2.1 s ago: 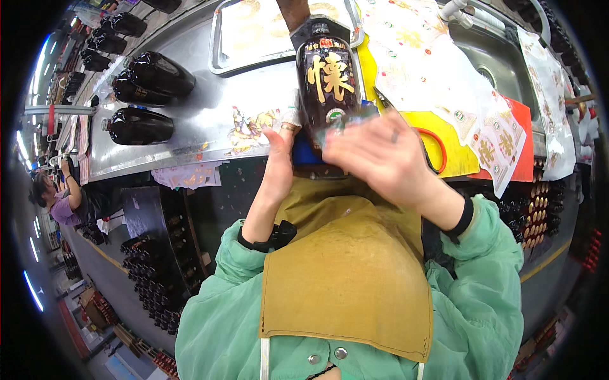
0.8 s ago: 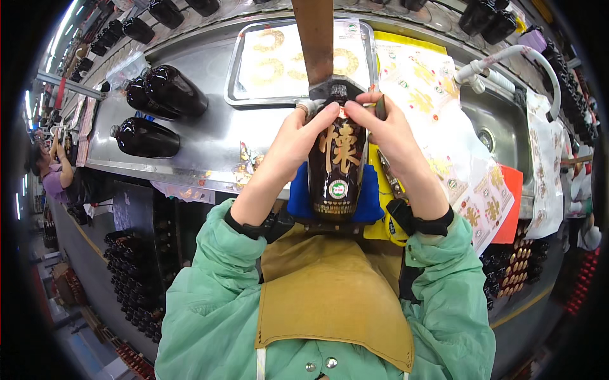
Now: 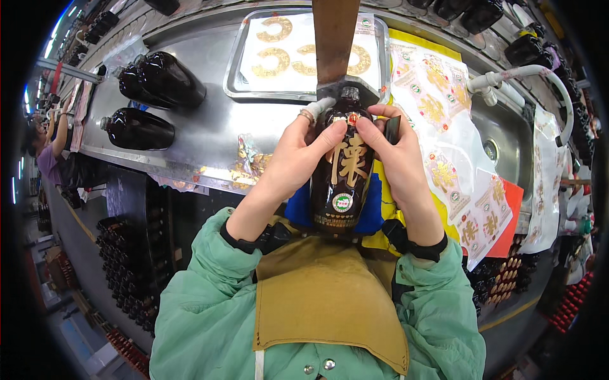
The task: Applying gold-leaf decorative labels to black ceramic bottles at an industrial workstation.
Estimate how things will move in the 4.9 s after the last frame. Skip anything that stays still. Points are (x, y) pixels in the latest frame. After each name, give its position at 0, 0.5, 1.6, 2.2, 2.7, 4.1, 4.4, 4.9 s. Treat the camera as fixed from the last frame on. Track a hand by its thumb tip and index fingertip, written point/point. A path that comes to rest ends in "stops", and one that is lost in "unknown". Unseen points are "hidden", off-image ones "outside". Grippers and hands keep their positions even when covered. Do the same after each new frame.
dark green scraper card: (391, 130) (392, 134) (392, 129) (392, 129) (395, 129) (375, 142) (385, 126) (411, 140)
left hand: (342, 120)/(339, 107) (333, 115)/(337, 103) (333, 110)/(341, 107) (337, 111)/(343, 105) (330, 131)/(326, 106) (356, 215)/(325, 149) (355, 210)/(323, 152) (324, 133)/(335, 119)
right hand: (359, 118)/(365, 114) (362, 122)/(367, 113) (366, 115)/(368, 113) (364, 118)/(367, 117) (376, 113)/(368, 114) (382, 123)/(384, 105) (393, 120)/(395, 106) (416, 138)/(415, 118)

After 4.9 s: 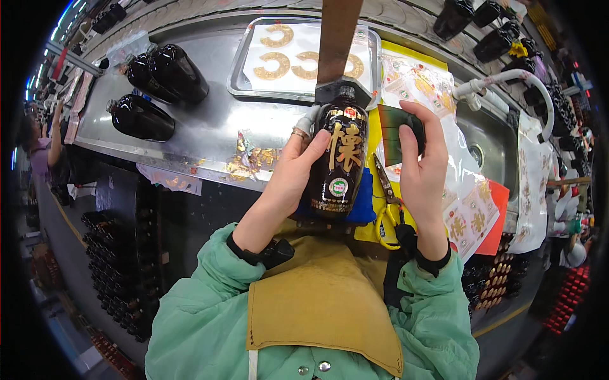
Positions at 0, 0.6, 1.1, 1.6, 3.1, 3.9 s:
dark green scraper card: (400, 133) (368, 132) (329, 128) hidden (381, 184) (383, 159)
left hand: (322, 126)/(331, 117) (333, 123)/(335, 111) (261, 127)/(296, 123) (240, 169)/(293, 148) (348, 241)/(346, 198) (355, 221)/(322, 164)
right hand: (405, 131)/(404, 113) (381, 129)/(379, 106) (337, 169)/(319, 156) (335, 240)/(320, 233) (384, 185)/(393, 172) (384, 151)/(392, 142)

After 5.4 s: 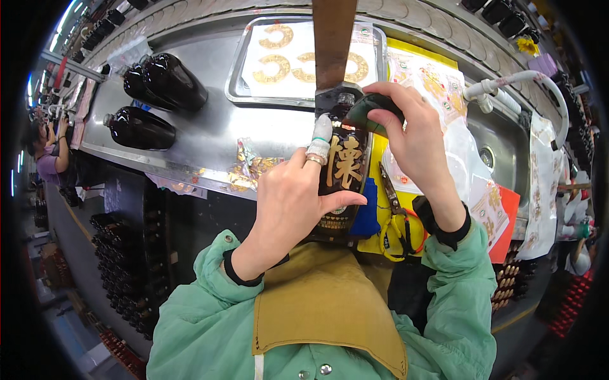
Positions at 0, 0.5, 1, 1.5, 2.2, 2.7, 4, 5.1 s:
black ceramic bottle with gold character label: (342, 168) (342, 172) (340, 169) (343, 171) (341, 169) (324, 159) (336, 168) (337, 165)
dark green scraper card: (371, 111) (353, 102) (380, 86) (387, 128) (388, 128) hidden (351, 94) (333, 199)
left hand: (356, 202)/(317, 158) (354, 196)/(321, 142) (335, 124)/(325, 116) (352, 116)/(350, 113) (336, 115)/(351, 110) (268, 106)/(316, 108) (334, 194)/(311, 140) (190, 207)/(266, 150)
right hand: (377, 112)/(372, 93) (364, 100)/(347, 81) (383, 89)/(378, 69) (361, 114)/(361, 112) (363, 119)/(363, 113) (317, 203)/(293, 187) (367, 117)/(357, 101) (333, 243)/(322, 232)

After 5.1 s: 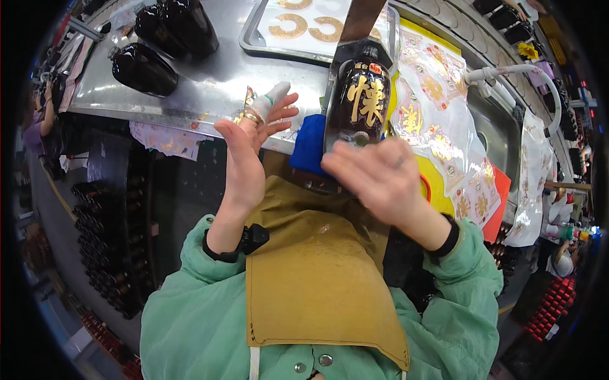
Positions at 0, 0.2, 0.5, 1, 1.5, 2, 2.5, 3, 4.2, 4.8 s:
black ceramic bottle with gold character label: (358, 107) (358, 107) (358, 107) (359, 110) (364, 109) (373, 108) (371, 104) (369, 108) (357, 112) (358, 111)
dark green scraper card: (350, 142) (336, 164) (338, 192) (369, 124) (415, 144) (418, 143) (418, 146) (417, 116) (355, 91) (332, 181)
left hand: (204, 125)/(285, 89) (217, 132)/(296, 99) (306, 226)/(309, 119) (328, 172)/(319, 116) (343, 169)/(368, 124) (363, 176)/(380, 115) (368, 159)/(377, 110) (361, 163)/(364, 99) (338, 163)/(318, 100) (337, 166)/(334, 123)
right hand: (347, 190)/(337, 176) (353, 171)/(343, 165) (367, 169)/(358, 168) (383, 150)/(378, 141) (425, 146)/(436, 128) (431, 140)/(433, 124) (430, 141)/(431, 126) (424, 109)/(424, 92) (374, 108)/(365, 101) (361, 176)/(345, 171)

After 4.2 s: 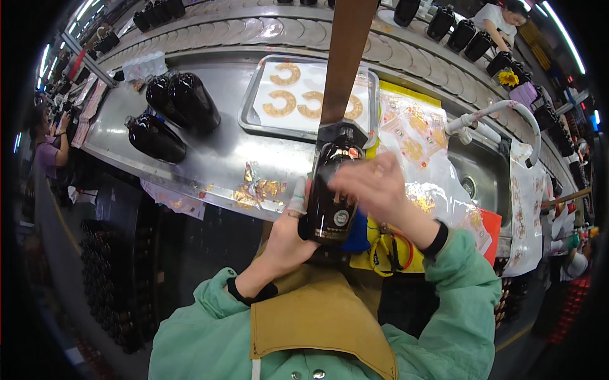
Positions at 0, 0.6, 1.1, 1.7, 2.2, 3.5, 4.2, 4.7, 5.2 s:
dark green scraper card: (330, 174) (316, 248) (316, 259) (345, 148) (386, 160) (393, 198) (356, 128) (350, 143) (345, 158)
left hand: (325, 231)/(304, 179) (324, 233)/(319, 197) (325, 233)/(322, 197) (329, 234)/(311, 184) (329, 237)/(317, 182) (348, 215)/(341, 150) (332, 234)/(315, 176) (333, 233)/(310, 176) (325, 234)/(304, 187)
right hand: (348, 186)/(338, 183) (341, 243)/(325, 241) (345, 253)/(329, 248) (347, 164)/(342, 155) (382, 156)/(384, 145) (394, 187)/(398, 173) (360, 138)/(357, 123) (335, 223)/(320, 213) (345, 183)/(337, 174)

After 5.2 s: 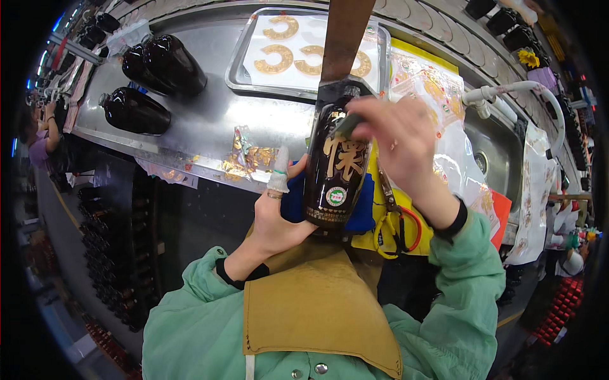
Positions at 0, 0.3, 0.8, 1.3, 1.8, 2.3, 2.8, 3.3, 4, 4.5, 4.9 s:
black ceramic bottle with gold character label: (338, 161) (338, 163) (337, 161) (339, 157) (339, 156) (337, 153) (340, 157) (341, 160) (386, 256) (432, 326) (415, 284)
dark green scraper card: (350, 124) (340, 150) (358, 127) (317, 213) (352, 198) (337, 219) (382, 218) (409, 207) (486, 197) (455, 346) hidden
left hand: (325, 211)/(300, 157) (321, 213)/(299, 154) (322, 215)/(309, 156) (324, 208)/(306, 157) (324, 208)/(310, 163) (315, 209)/(304, 156) (342, 221)/(352, 159) (350, 183)/(325, 132) (387, 250)/(398, 212) (428, 332)/(468, 278) (376, 225)/(390, 200)
right hand: (349, 155)/(340, 145) (351, 172)/(340, 162) (378, 156)/(371, 145) (348, 216)/(333, 214) (351, 219)/(344, 214) (345, 234)/(339, 231) (377, 220)/(390, 213) (412, 213)/(424, 196) (456, 189)/(461, 179) (450, 335)/(453, 334) (423, 289)/(423, 290)

